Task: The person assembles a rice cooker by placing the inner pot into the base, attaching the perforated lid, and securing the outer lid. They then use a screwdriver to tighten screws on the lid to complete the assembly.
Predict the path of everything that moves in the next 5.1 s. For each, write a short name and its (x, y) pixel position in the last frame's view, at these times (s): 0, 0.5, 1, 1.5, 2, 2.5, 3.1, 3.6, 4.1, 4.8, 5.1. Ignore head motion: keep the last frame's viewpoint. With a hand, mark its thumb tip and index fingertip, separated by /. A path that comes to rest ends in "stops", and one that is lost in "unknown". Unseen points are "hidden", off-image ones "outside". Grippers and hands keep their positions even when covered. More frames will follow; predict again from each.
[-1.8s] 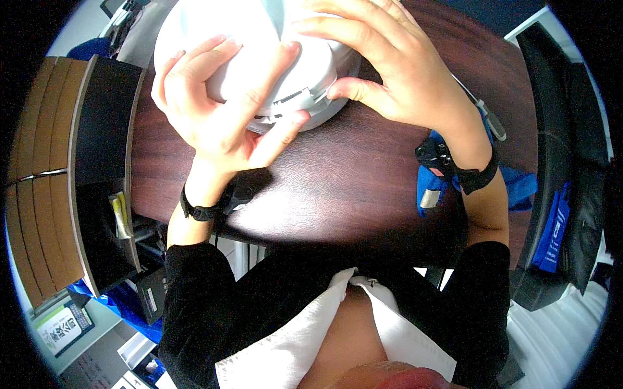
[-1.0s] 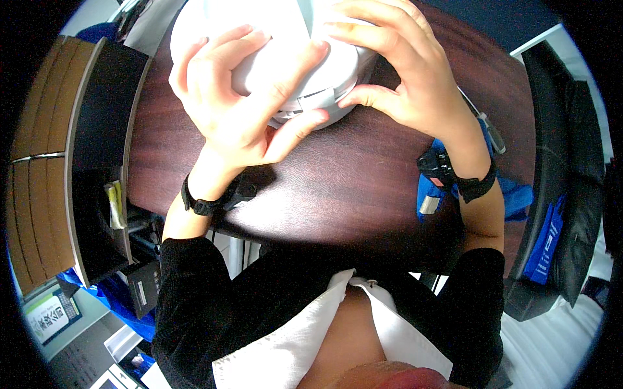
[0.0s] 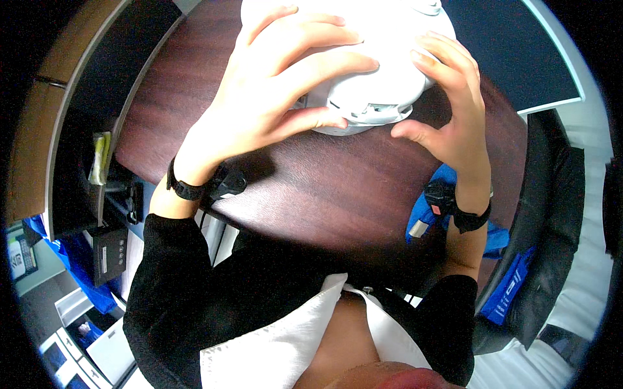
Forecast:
white rice cooker lid: (350, 41) (345, 37) (344, 39) (343, 41) (343, 33) (343, 33) (349, 26) (350, 23) (357, 30) (372, 21) (373, 26)
left hand: (337, 118)/(361, 58) (336, 106)/(362, 58) (337, 106)/(361, 60) (334, 103)/(355, 57) (348, 115)/(358, 54) (354, 116)/(360, 56) (353, 108)/(381, 60) (359, 111)/(378, 54) (362, 108)/(378, 58) (346, 101)/(384, 28) (353, 105)/(390, 32)
right hand: (388, 129)/(409, 53) (386, 124)/(412, 50) (384, 121)/(411, 49) (383, 119)/(409, 49) (377, 116)/(404, 44) (375, 117)/(403, 49) (367, 114)/(396, 43) (366, 113)/(398, 44) (370, 107)/(398, 48) (363, 113)/(398, 51) (363, 112)/(402, 55)

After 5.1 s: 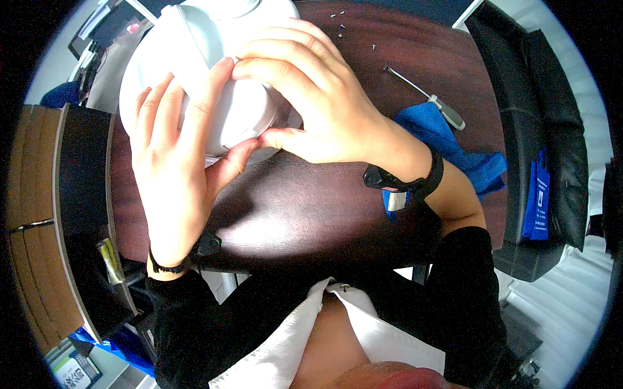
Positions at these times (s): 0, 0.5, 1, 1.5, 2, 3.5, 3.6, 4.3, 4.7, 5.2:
white rice cooker lid: (206, 66) (194, 44) (193, 43) (190, 50) (193, 44) (195, 49) (196, 48) (193, 53) (194, 46) (196, 44)
left hand: (243, 137)/(218, 61) (239, 100)/(228, 27) (242, 94)/(235, 30) (242, 101)/(227, 30) (241, 96)/(230, 28) (230, 114)/(231, 31) (230, 113)/(231, 31) (240, 108)/(220, 29) (243, 111)/(224, 30) (240, 102)/(235, 35)
right hand: (258, 135)/(237, 74) (253, 97)/(236, 31) (256, 95)/(234, 34) (254, 84)/(237, 34) (265, 95)/(238, 34) (261, 99)/(232, 38) (261, 100)/(232, 37) (255, 103)/(231, 40) (254, 101)/(233, 41) (255, 97)/(238, 42)

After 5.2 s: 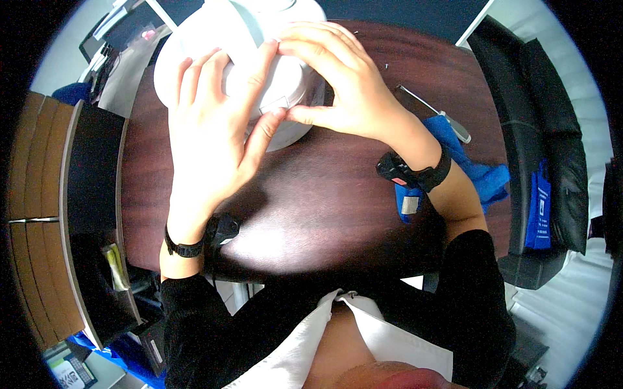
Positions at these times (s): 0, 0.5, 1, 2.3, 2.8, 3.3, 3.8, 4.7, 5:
white rice cooker lid: (239, 49) (239, 51) (235, 53) (222, 57) (227, 61) (233, 58) (246, 57) stops
small metal screw: (386, 65) (386, 65) (382, 69) (269, 136) (267, 148) (277, 140) (288, 125) (290, 109) (293, 109)
left hand: (277, 108)/(279, 44) (273, 111)/(290, 54) (270, 112)/(286, 54) (272, 109)/(282, 48) (277, 112)/(289, 52) (278, 109)/(290, 56) stops
right hand: (289, 105)/(279, 51) (386, 47)/(390, 54) (380, 66)/(396, 75) (308, 119)/(317, 112) (288, 131)/(298, 125) (286, 128)/(301, 123) (280, 127)/(301, 122) (292, 108)/(272, 171) (290, 114)/(286, 151)

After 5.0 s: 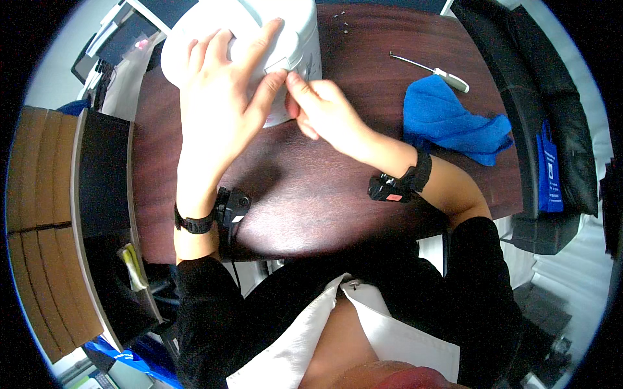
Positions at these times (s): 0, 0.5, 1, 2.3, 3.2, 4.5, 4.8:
white rice cooker lid: (238, 29) (234, 40) (237, 58) (230, 37) (236, 42) (230, 53) (229, 54)
small metal screw: (289, 73) (245, 164) hidden (287, 79) stops
left hand: (276, 70)/(282, 23) (273, 73)/(268, 23) (271, 69)/(271, 18) (275, 71)/(273, 18) (269, 89)/(276, 18) (274, 80)/(271, 17) (269, 82)/(269, 17)
right hand: (287, 77)/(288, 115) (301, 116)/(307, 110) (263, 158)/(264, 154) (290, 86)/(296, 81) (288, 82)/(295, 80) (294, 80)/(307, 79) (292, 80)/(310, 84)

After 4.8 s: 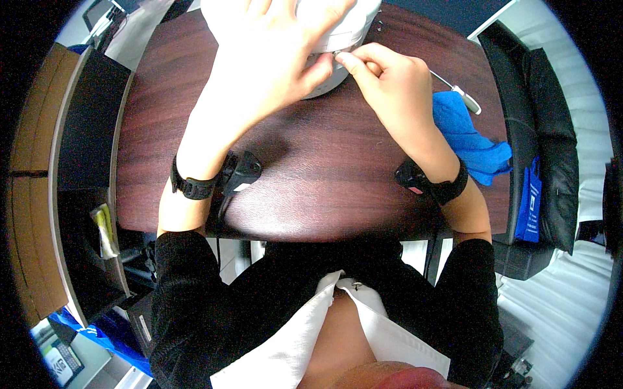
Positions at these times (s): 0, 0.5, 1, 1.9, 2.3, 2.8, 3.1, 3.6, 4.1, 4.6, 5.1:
right hand: (338, 57)/(352, 67) (332, 54)/(320, 110) (337, 57)/(349, 80) (334, 57)/(314, 103) (338, 57)/(346, 76) (336, 58)/(351, 78) (332, 56)/(315, 111) (374, 71)/(377, 94) (460, 98)/(463, 87) (468, 97)/(467, 94) (455, 94)/(458, 98)

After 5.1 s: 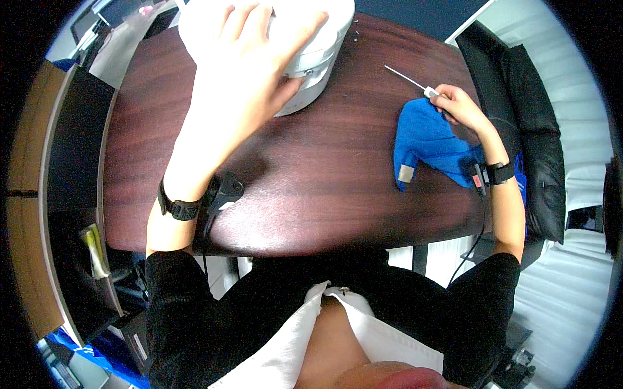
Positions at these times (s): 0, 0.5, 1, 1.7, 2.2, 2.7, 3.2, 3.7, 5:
screwdriver with gray and white handle: (430, 92) (416, 125) (407, 125) (395, 137) (356, 164) (381, 152) (397, 138) (399, 137) (386, 144)
left hand: (289, 69)/(323, 8) (285, 73)/(324, 12) (290, 83)/(331, 16) (290, 83)/(332, 17) (299, 80)/(328, 15) (300, 76)/(327, 15) (297, 76)/(327, 15) (297, 76)/(327, 16) (315, 64)/(356, 10)
right hand: (431, 98)/(434, 102) (417, 139)/(428, 124) (406, 140)/(418, 124) (390, 152)/(402, 154) (363, 164)/(344, 188) (376, 167)/(383, 174) (393, 153)/(405, 149) (397, 153)/(411, 148) (374, 156)/(378, 170)

